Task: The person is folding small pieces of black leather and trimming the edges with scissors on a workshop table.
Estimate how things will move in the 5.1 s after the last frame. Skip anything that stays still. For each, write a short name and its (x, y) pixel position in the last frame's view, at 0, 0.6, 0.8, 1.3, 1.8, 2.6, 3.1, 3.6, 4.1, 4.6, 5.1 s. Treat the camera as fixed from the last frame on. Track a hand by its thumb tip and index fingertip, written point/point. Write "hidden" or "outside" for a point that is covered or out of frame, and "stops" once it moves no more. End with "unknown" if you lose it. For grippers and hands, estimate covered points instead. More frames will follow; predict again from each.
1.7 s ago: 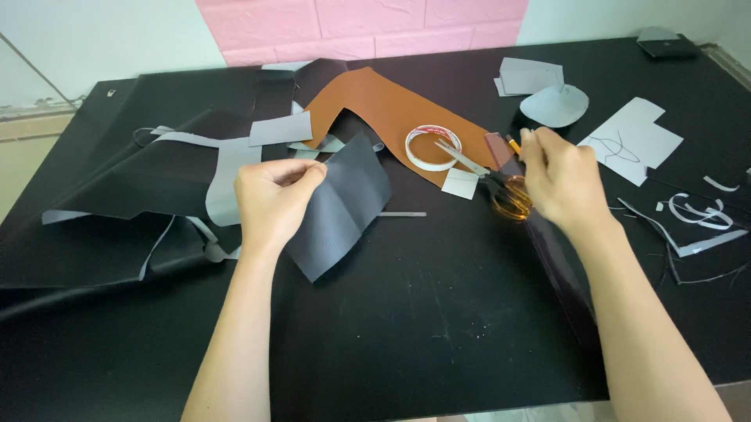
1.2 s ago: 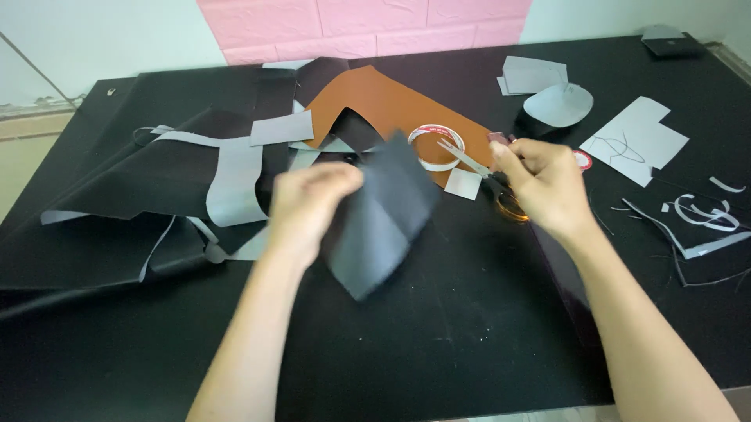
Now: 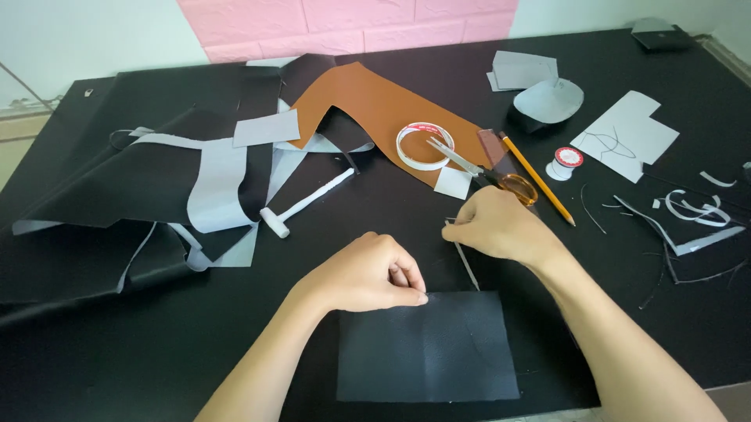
black leather rectangle with grey backing: (426, 347) (419, 351) (417, 350) (391, 258) (327, 192) (361, 158) (425, 180) (421, 201) (402, 275) (401, 273) (396, 280)
metal pronged stitching chisel: (466, 265) (475, 165) (471, 166) (479, 165) stops
sewing needle with black thread: hidden hidden hidden hidden (541, 124) hidden hidden hidden (427, 202) (428, 213) (424, 220)
left hand: (425, 294)/(426, 296) (421, 299)/(423, 298) (418, 296)/(421, 295) (399, 212)/(396, 201) (306, 168)/(309, 155) (340, 179)/(344, 183) (406, 213)/(407, 210) (414, 214)/(412, 210) (413, 225)/(417, 214) (407, 224)/(410, 213) (414, 230)/(421, 213)
right hand: (443, 233)/(457, 239) (496, 156)/(500, 158) (501, 153)/(504, 155) (425, 209)/(428, 192) (517, 129)/(508, 139) (562, 119)/(539, 128) (413, 222)/(405, 205) (433, 200)/(421, 197) (439, 197)/(428, 198) (442, 206)/(433, 209) (434, 221)/(425, 226)

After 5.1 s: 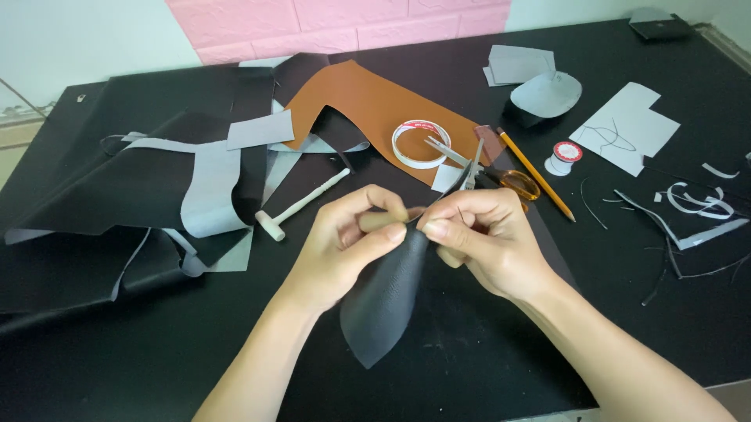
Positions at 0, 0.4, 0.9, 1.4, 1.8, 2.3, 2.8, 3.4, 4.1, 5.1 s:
black leather rectangle with grey backing: (390, 284) (433, 274) (427, 249) (420, 246) (420, 244) (421, 246) (421, 245) (411, 242) (399, 219) (345, 343)
sewing needle with black thread: (417, 222) (457, 176) (502, 125) (422, 192) (419, 198) (419, 198) (419, 197) (416, 200) (408, 203) (386, 228)
left hand: (406, 232)/(414, 214) (438, 284)/(436, 209) (391, 209)/(395, 200) (385, 207)/(388, 193) (384, 205)/(385, 190) (385, 205)/(384, 191) (386, 206)/(386, 190) (386, 211)/(393, 202) (386, 203)/(374, 195) (376, 246)/(402, 197)
right hand: (428, 222)/(418, 228) (446, 250)/(447, 262) (503, 147)/(477, 141) (443, 199)/(440, 202) (435, 210)/(437, 219) (435, 209)/(440, 218) (434, 207)/(438, 216) (432, 210)/(435, 219) (422, 213)/(424, 222) (413, 233)/(411, 236)

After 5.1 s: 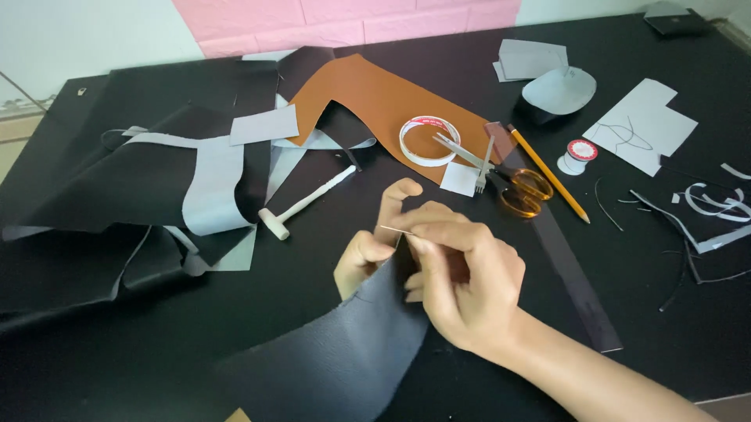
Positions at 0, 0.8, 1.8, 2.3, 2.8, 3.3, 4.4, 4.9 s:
black leather rectangle with grey backing: (352, 349) (427, 271) (415, 231) (416, 232) (412, 207) (427, 196) (475, 270) (484, 276)
sewing needle with black thread: (397, 230) (458, 170) (425, 198) (424, 197) (421, 197) (425, 202) hidden hidden
left hand: (385, 248)/(412, 196) (428, 246)/(436, 229) (403, 203)/(394, 199) (403, 203)/(393, 203) (397, 208)/(397, 207) (408, 213)/(410, 218) (431, 229)/(434, 223) (441, 241)/(443, 236)
right hand: (425, 235)/(423, 238) (475, 181)/(470, 176) (442, 209)/(450, 229) (443, 207)/(448, 227) (438, 203)/(437, 217) (437, 202)/(429, 215) (447, 203)/(441, 215) (474, 222)/(467, 228)

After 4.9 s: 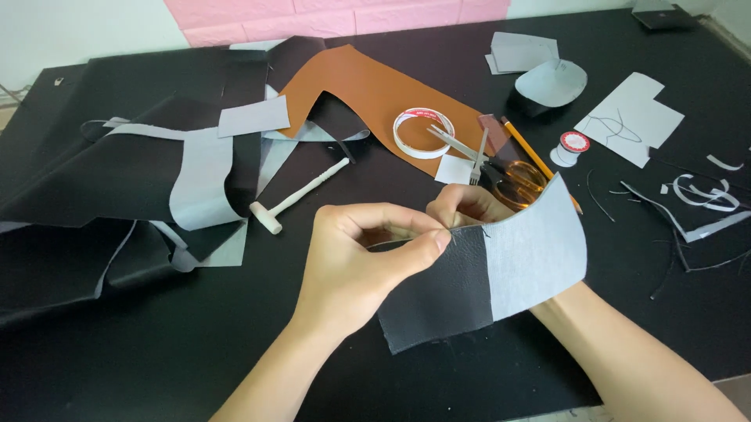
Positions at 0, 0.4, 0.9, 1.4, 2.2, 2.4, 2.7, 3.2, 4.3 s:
black leather rectangle with grey backing: (483, 272) (482, 272) (482, 270) (467, 254) (406, 227) (400, 241) (420, 265) (435, 270) (198, 138)
left hand: (447, 237)/(448, 231) (443, 234)/(445, 228) (444, 233)/(444, 224) (421, 210)/(421, 204) (375, 177)/(368, 177) (393, 187)/(385, 183) (425, 204)/(422, 192) (433, 213)/(430, 207) (162, 136)/(150, 131)
right hand: (471, 217)/(463, 224) (479, 226)/(471, 230) (486, 223)/(477, 226) (491, 186)/(479, 186) (509, 122)/(493, 123) (423, 188)/(422, 163) (422, 187)/(414, 190) (514, 180)/(485, 190) (557, 115)/(556, 128)

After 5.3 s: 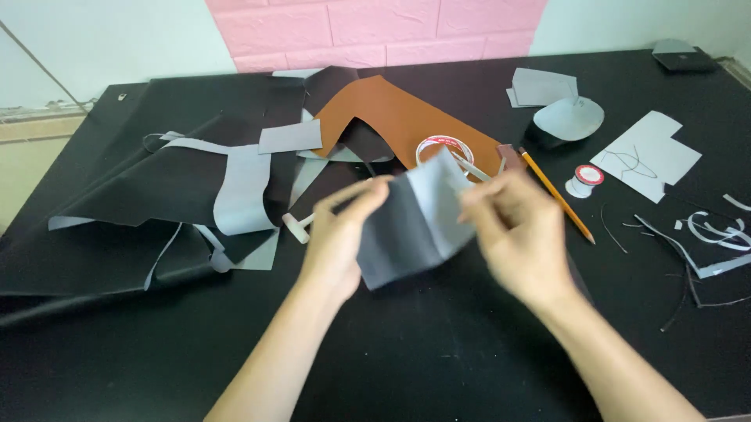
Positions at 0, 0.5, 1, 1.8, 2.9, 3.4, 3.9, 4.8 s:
black leather rectangle with grey backing: (413, 220) (427, 240) (433, 242) (438, 230) (439, 205) (446, 210) (451, 209) (445, 247)
sewing needle with black thread: (458, 195) (444, 211) (448, 215) (442, 211) hidden hidden hidden (448, 224)
left hand: (393, 186)/(390, 180) (437, 212)/(424, 204) (433, 213)/(423, 212) (428, 215)/(422, 212) (436, 238)/(428, 234) (439, 240)/(431, 241) (443, 242)/(435, 239) (434, 231)/(432, 225)
right hand: (474, 200)/(470, 200) (453, 219)/(445, 222) (456, 225)/(448, 224) (455, 225)/(444, 225) (447, 223)/(437, 240) (445, 228)/(451, 259) (450, 228)/(471, 259) (464, 232)/(464, 231)

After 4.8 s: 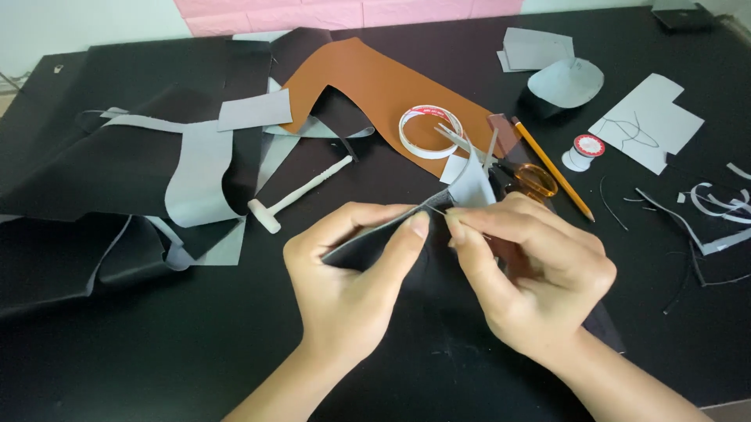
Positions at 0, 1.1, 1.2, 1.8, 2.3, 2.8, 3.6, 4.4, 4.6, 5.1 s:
black leather rectangle with grey backing: (434, 240) (436, 256) (437, 256) (437, 260) (435, 238) (427, 190) (416, 187) (449, 276) (457, 274) (418, 247)
sewing needle with black thread: (438, 211) (446, 230) (444, 229) (442, 227) (434, 220) hidden hidden hidden hidden hidden
left hand: (421, 221)/(418, 214) (419, 234)/(417, 242) (419, 234)/(415, 244) (420, 237)/(412, 243) (419, 230)/(404, 230) (423, 250)/(418, 247) (439, 252)/(428, 208) (415, 228)/(423, 218) (415, 221)/(422, 222) (395, 198)/(393, 193)
right hand: (457, 221)/(457, 219) (466, 240)/(472, 239) (465, 241)/(470, 238) (461, 239)/(467, 235) (453, 232)/(452, 229) (440, 225)/(437, 229) (443, 198)/(434, 201) (424, 194)/(406, 210) (424, 199)/(406, 218) (485, 148)/(475, 187)

